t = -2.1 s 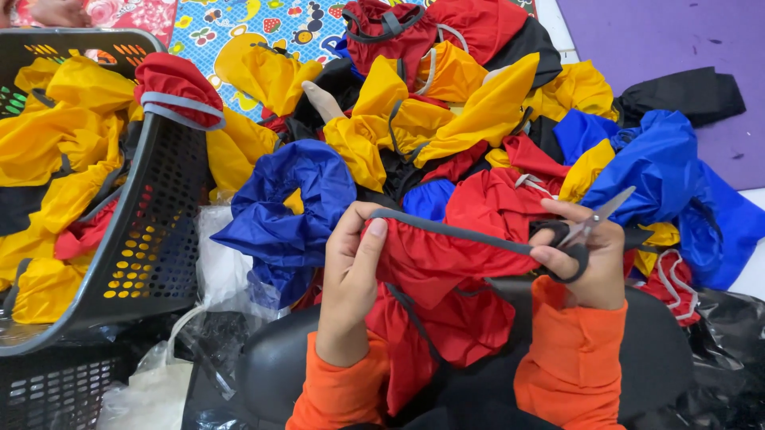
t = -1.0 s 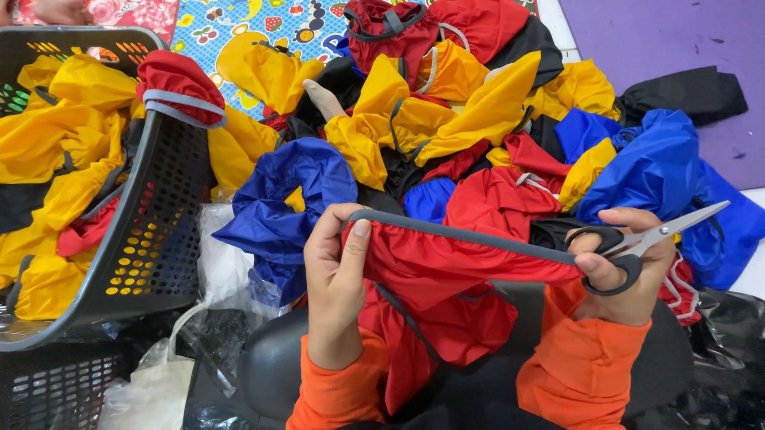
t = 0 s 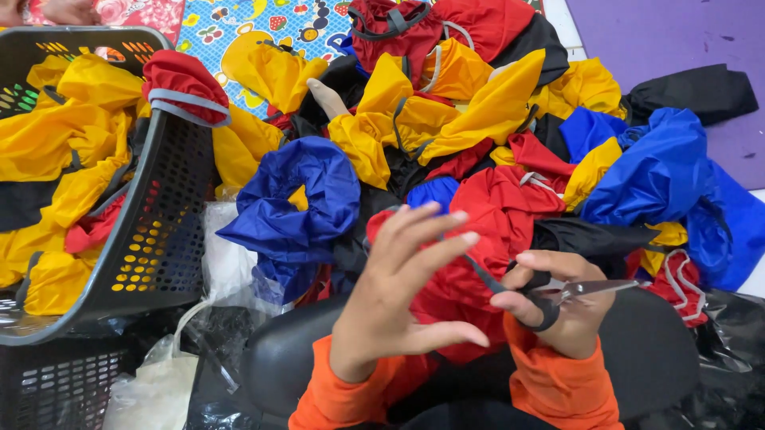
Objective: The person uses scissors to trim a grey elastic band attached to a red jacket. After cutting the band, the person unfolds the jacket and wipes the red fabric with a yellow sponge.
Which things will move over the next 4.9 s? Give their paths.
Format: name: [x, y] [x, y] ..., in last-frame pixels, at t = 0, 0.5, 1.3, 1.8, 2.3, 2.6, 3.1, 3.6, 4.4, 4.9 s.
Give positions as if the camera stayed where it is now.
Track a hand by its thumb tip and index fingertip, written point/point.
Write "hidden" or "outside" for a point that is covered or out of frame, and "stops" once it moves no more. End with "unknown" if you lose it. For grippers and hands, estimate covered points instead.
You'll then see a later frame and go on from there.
red fabric cover with grey elastic trim: [452, 293] [454, 306] [463, 357] [465, 297] [466, 297] [469, 294] [462, 312] [466, 312] [472, 319] [475, 322]
black-handled scissors: [564, 293] [529, 262] [595, 251] [636, 245] [629, 242] [596, 243] [597, 252] [571, 271] [571, 289] [581, 281]
left hand: [484, 333]/[468, 236] [449, 292]/[446, 274] [357, 315]/[353, 301] [329, 236]/[337, 226] [323, 231]/[330, 222] [404, 256]/[388, 195] [463, 273]/[472, 262] [454, 264]/[472, 258] [488, 282]/[484, 263] [478, 268]/[486, 274]
right hand: [500, 301]/[529, 257] [490, 285]/[502, 227] unknown

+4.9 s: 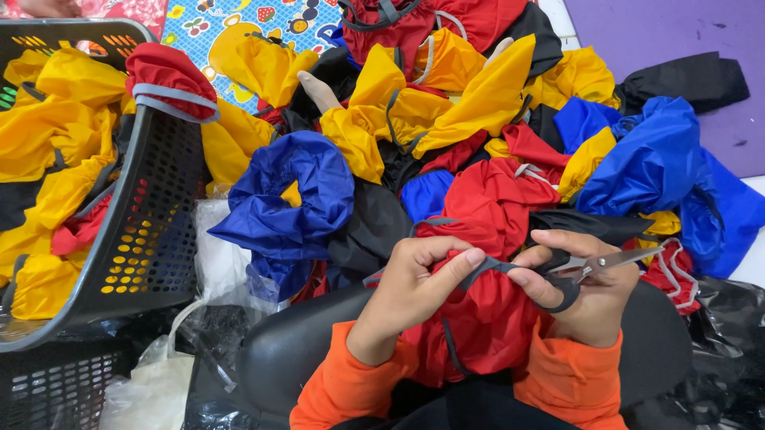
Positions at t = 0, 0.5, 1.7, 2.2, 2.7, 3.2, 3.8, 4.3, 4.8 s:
red fabric cover with grey elastic trim: [472, 313] [465, 309] [458, 310] [454, 318] [453, 321] [457, 318] [454, 306] [477, 300] [494, 289]
black-handled scissors: [580, 269] [555, 280] [502, 277] [493, 278] [495, 283] [545, 278] [520, 277] [602, 255] [642, 227]
left hand: [475, 258]/[483, 264] [451, 268]/[459, 259] [447, 268]/[453, 258] [439, 271]/[445, 260] [445, 278]/[450, 265] [439, 277]/[445, 268] [423, 252]/[428, 244] [401, 233]/[406, 248] [407, 230]/[409, 264]
right hand: [517, 282]/[542, 234] [513, 305]/[542, 251] [506, 291]/[508, 260] [486, 293]/[499, 264] [478, 305]/[496, 271] [496, 287]/[532, 241] [493, 300]/[492, 259] [564, 277]/[562, 249] [620, 242]/[619, 226]

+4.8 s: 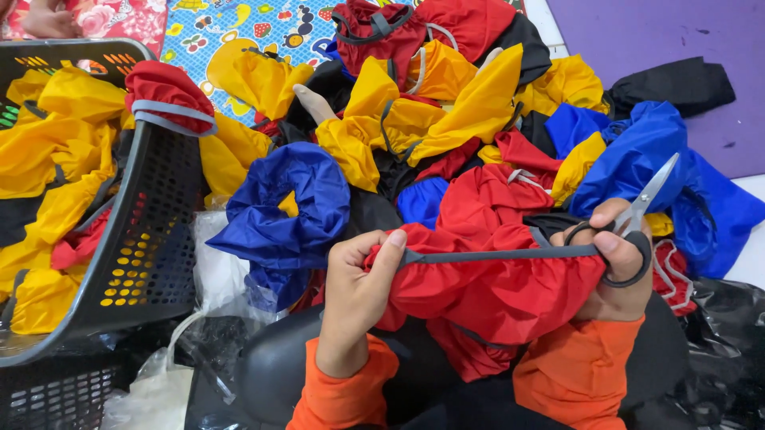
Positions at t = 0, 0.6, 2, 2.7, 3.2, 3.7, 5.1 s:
red fabric cover with grey elastic trim: [484, 293] [486, 293] [456, 285] [422, 259] [476, 333] [452, 301] [450, 280]
black-handled scissors: [624, 227] [626, 226] [531, 244] [654, 243] [676, 324] [553, 269] [592, 245]
left hand: [397, 238]/[401, 271] [395, 236]/[390, 282] [409, 255]/[429, 258] [326, 320]/[306, 334] [370, 315]/[362, 261] [454, 285]/[453, 280] [428, 268]/[436, 263]
right hand: [604, 242]/[602, 227] [605, 240]/[604, 223] [487, 253]/[500, 210] [590, 230]/[640, 208] [630, 343]/[634, 328] [518, 288]/[525, 252] [542, 264]/[554, 232]

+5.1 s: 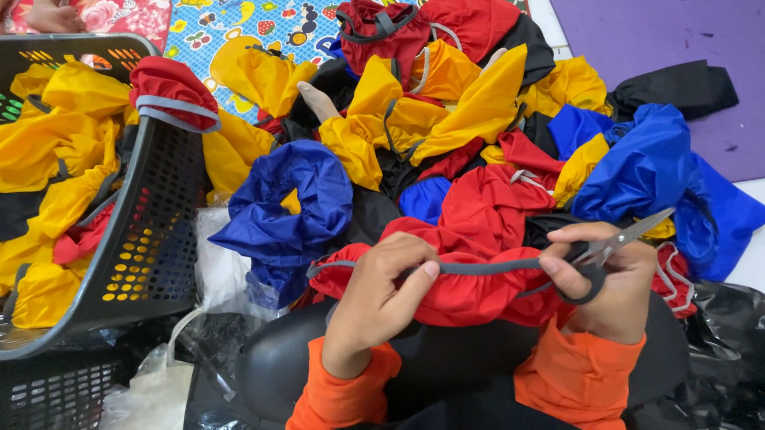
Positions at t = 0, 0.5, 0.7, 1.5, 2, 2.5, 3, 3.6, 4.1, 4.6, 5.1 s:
red fabric cover with grey elastic trim: [454, 284] [404, 257] [410, 253] [424, 275] [456, 268] [461, 276] [463, 266] [451, 287] [455, 280] [465, 273] [455, 243]
black-handled scissors: [598, 252] [524, 273] [525, 237] [512, 291] [602, 282] [576, 311] [587, 263] [593, 243] [576, 258] [611, 306] [527, 236]
left hand: [433, 272]/[441, 267] [468, 287]/[470, 273] [467, 301]/[469, 288] [468, 373]/[469, 358] [397, 319]/[391, 303] [478, 356]/[474, 336] [441, 292]/[452, 296] [420, 270]/[418, 273] [447, 299]/[430, 258] [475, 286]/[470, 266] [422, 321]/[418, 305]
right hand: [546, 269]/[559, 237] [501, 273]/[506, 240] [522, 247]/[523, 206] [485, 301]/[485, 261] [548, 306]/[553, 278] [528, 335]/[525, 318] [534, 280]/[540, 245] [551, 264]/[550, 236] [531, 276]/[528, 249] [508, 290]/[552, 261] [510, 247]/[514, 217]

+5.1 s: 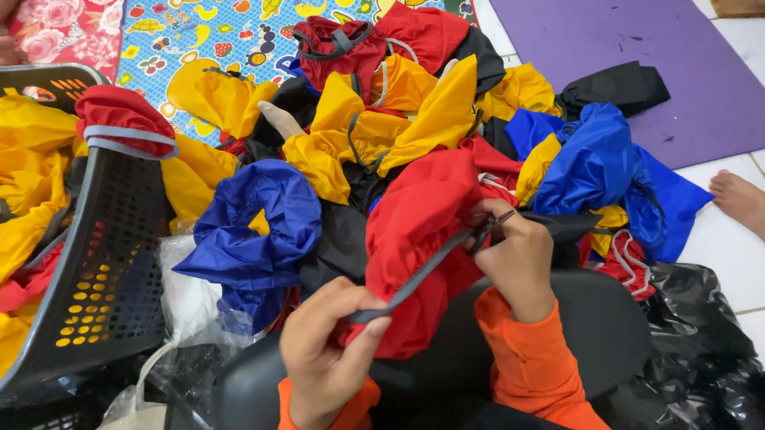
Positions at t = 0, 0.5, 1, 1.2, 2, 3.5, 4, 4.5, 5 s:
red fabric cover with grey elastic trim: [418, 245] [459, 324] [434, 302] [434, 303] [434, 303] [447, 300] [442, 306] stops
black-handled scissors: [488, 231] [636, 302] [593, 222] [592, 221] [581, 228] [564, 250] [568, 249] [566, 247] [561, 243]
left hand: [390, 325]/[384, 310] [332, 329]/[329, 312] [325, 257]/[323, 245] [324, 257]/[321, 246] [329, 256]/[327, 241] [444, 286]/[446, 283] [445, 282]/[452, 295] [436, 306]/[459, 305] [439, 299]/[444, 267]
right hand: [473, 243]/[473, 214] [610, 338]/[615, 315] [563, 244]/[566, 224] [565, 246]/[567, 226] [548, 257]/[554, 238] [506, 270]/[527, 248] [507, 265]/[531, 244] [506, 262]/[531, 243] [501, 249]/[524, 235]

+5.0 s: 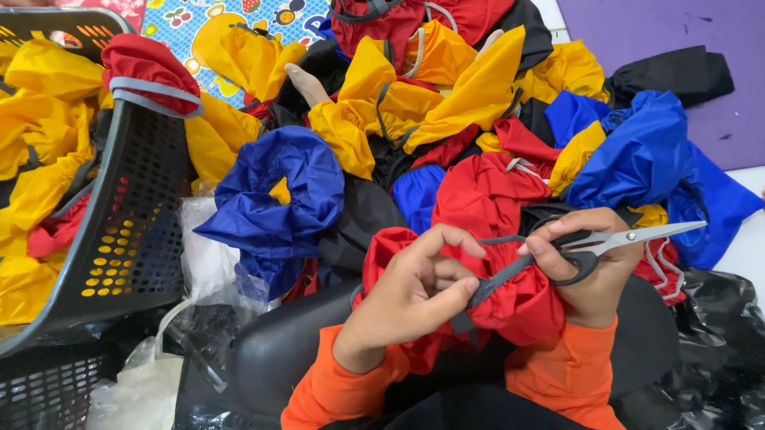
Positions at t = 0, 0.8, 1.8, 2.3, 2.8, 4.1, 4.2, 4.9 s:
red fabric cover with grey elastic trim: [469, 299] [437, 254] [425, 246] [422, 246] [421, 245] [426, 250] stops
black-handled scissors: [604, 244] [537, 277] [479, 266] [474, 263] [471, 256] [485, 274] [485, 271] [475, 256]
left hand: [467, 290]/[476, 257] [439, 247]/[445, 218] [446, 249]/[438, 207] [446, 250]/[438, 210] [447, 251]/[440, 211] [443, 252]/[434, 209] [441, 252]/[432, 207] [454, 257]/[447, 213]
right hand: [535, 243]/[563, 231] [496, 300]/[526, 255] [472, 289]/[492, 253] [472, 287]/[480, 256] [483, 285]/[478, 252] [455, 312]/[481, 262] [459, 308]/[483, 260] [484, 283]/[483, 244]

